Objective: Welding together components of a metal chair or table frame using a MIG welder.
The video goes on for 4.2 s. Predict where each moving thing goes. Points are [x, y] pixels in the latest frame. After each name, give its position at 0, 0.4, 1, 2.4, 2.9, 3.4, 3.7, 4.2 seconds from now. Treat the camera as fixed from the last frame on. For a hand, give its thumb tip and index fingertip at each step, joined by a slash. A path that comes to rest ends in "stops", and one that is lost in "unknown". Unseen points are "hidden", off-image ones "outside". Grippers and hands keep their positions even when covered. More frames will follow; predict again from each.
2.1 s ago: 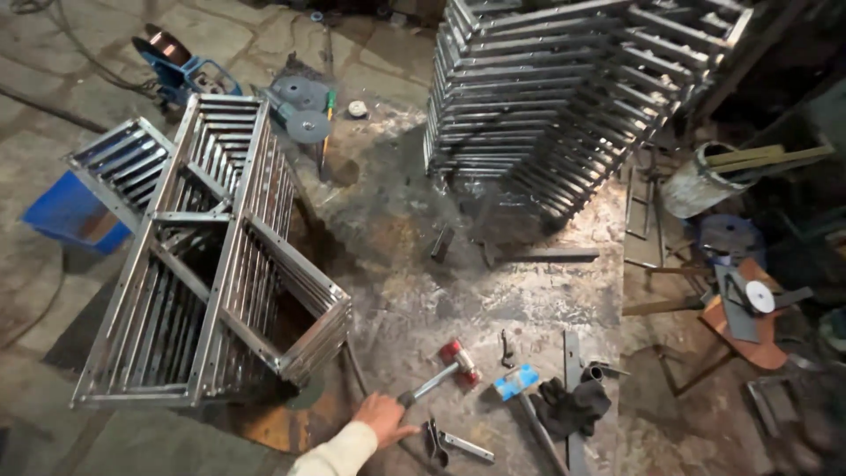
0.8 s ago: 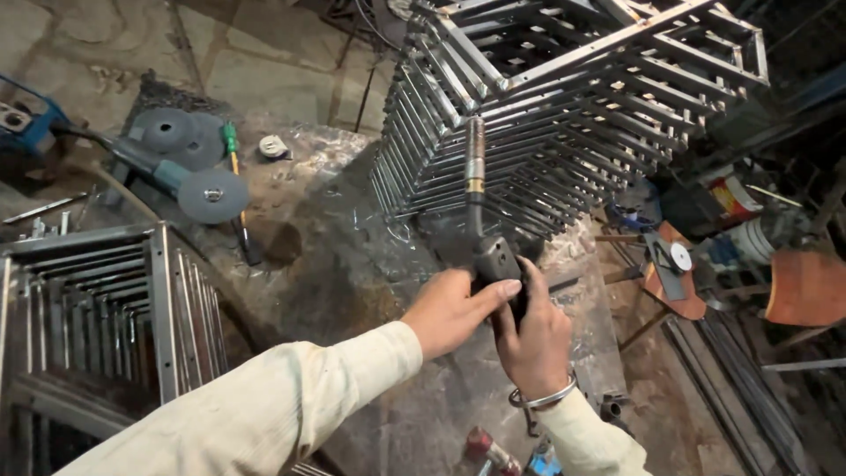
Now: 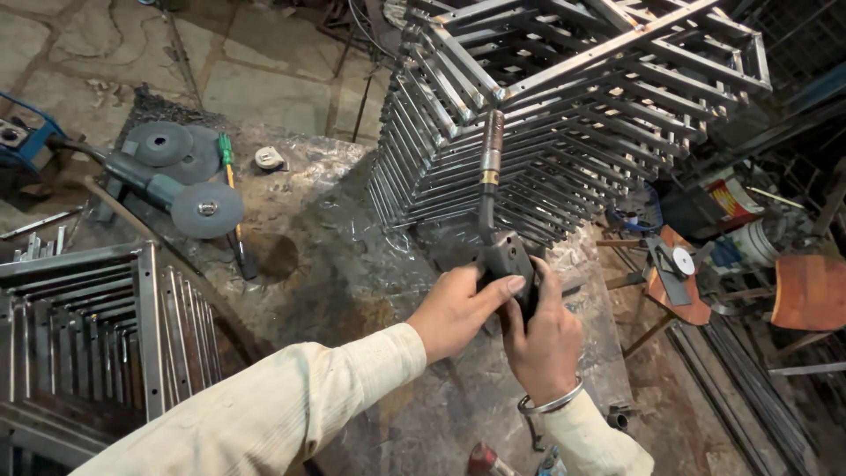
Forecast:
right hand: [510, 295]/[536, 257] [513, 292]/[539, 256] [514, 294]/[536, 262] [507, 300]/[532, 270] [506, 301]/[530, 270] stops

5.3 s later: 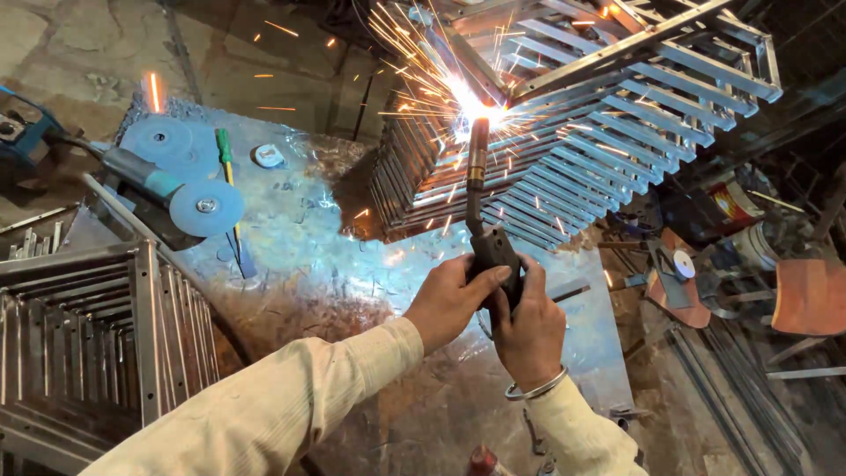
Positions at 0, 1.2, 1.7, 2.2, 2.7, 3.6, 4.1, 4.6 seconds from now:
MIG welding torch: [488, 239] [492, 255] [494, 260] [492, 261] [486, 256] [487, 262] stops
left hand: [503, 271]/[500, 276] [508, 290]/[505, 296] [509, 296]/[505, 304] [508, 298]/[504, 311] [502, 290]/[502, 300] [501, 297]/[502, 299] [496, 294]/[491, 308] [497, 295]/[495, 303]
right hand: [494, 283]/[522, 253] [497, 302]/[525, 272] [502, 309]/[528, 276] [496, 310]/[527, 276] [493, 303]/[517, 272] [494, 310]/[520, 278] [487, 307]/[514, 276] [485, 309]/[514, 279]

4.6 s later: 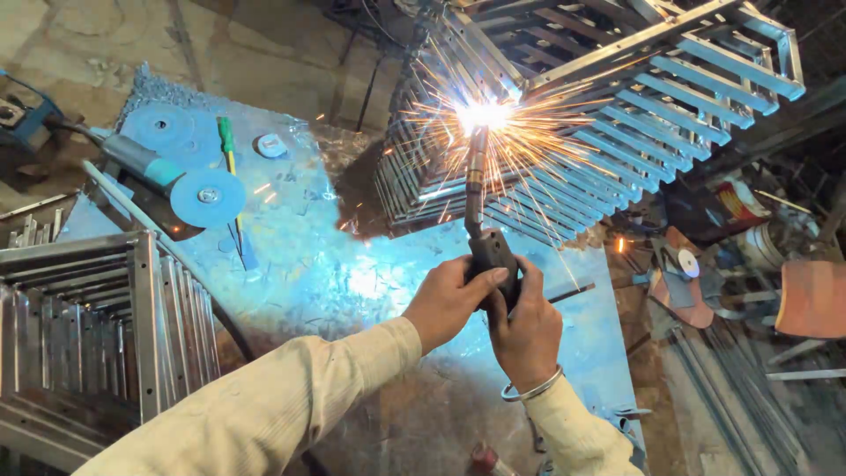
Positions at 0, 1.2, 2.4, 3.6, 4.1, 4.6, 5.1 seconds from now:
MIG welding torch: [485, 239] [479, 234] [466, 240] [457, 246] [452, 244] [479, 282] [683, 384]
left hand: [501, 273]/[499, 281] [494, 266]/[491, 280] [481, 271]/[478, 277] [474, 274]/[468, 286] [467, 274]/[464, 287] [455, 326]/[442, 318] outside
right hand: [488, 287]/[519, 258] [487, 282]/[514, 250] [474, 283]/[502, 254] [470, 289]/[495, 256] [462, 288]/[486, 258] [489, 321]/[512, 291] [666, 429]/[651, 425]

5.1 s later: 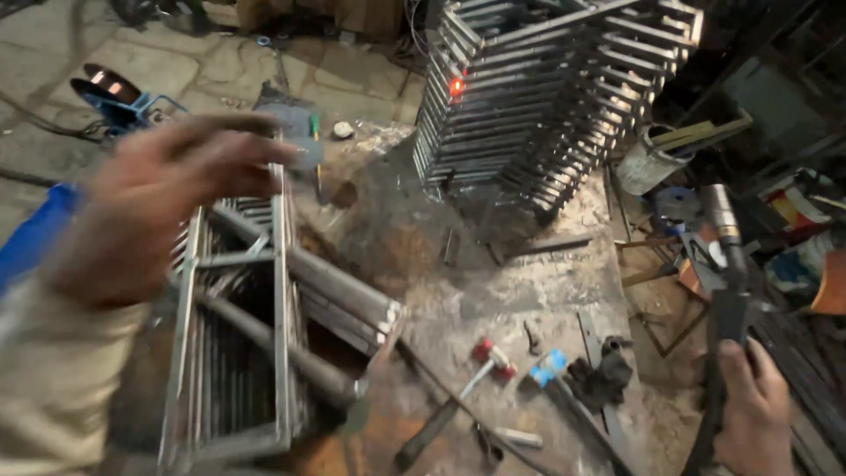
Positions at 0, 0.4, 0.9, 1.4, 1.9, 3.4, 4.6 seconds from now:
MIG welding torch: [731, 301] [675, 318] [631, 328] [646, 336] [679, 209] [560, 235] [558, 238]
left hand: [234, 146]/[272, 145] outside/[25, 330] [27, 428]/[75, 407] [219, 389]/[243, 348] [580, 258]/[560, 274] [579, 256]/[569, 272] [579, 255]/[571, 261]
right hand: [719, 337]/[706, 346] [678, 355]/[665, 357] [640, 365]/[628, 359] [660, 375]/[646, 371] [684, 253]/[675, 241] [574, 268]/[590, 239] [570, 266]/[586, 243]

